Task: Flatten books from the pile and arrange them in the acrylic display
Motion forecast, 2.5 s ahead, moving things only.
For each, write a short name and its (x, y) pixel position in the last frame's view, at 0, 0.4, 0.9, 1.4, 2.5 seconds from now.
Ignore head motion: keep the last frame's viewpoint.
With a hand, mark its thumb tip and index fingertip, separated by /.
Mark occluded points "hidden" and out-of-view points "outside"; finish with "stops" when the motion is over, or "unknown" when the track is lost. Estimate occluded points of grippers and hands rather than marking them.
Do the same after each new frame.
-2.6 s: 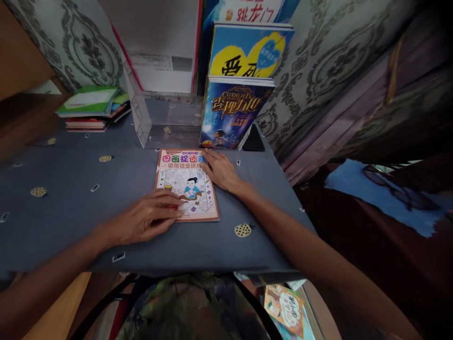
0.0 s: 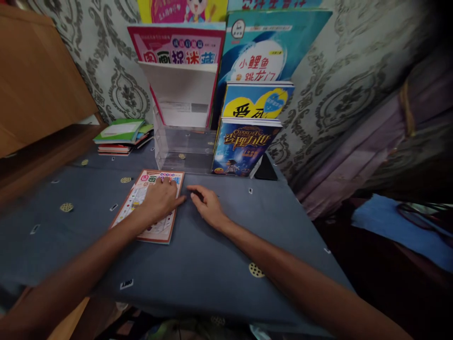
white picture book with orange border: (152, 205) (153, 205) (153, 204) (153, 206) (159, 225)
left hand: (186, 193)/(173, 188) (180, 186)/(176, 181) (175, 179)/(181, 174) (163, 183)/(167, 177) (195, 211)/(188, 220)
right hand: (191, 194)/(184, 188) (192, 192)/(184, 184) (191, 183)/(178, 174) (188, 190)/(177, 183) (219, 195)/(208, 187)

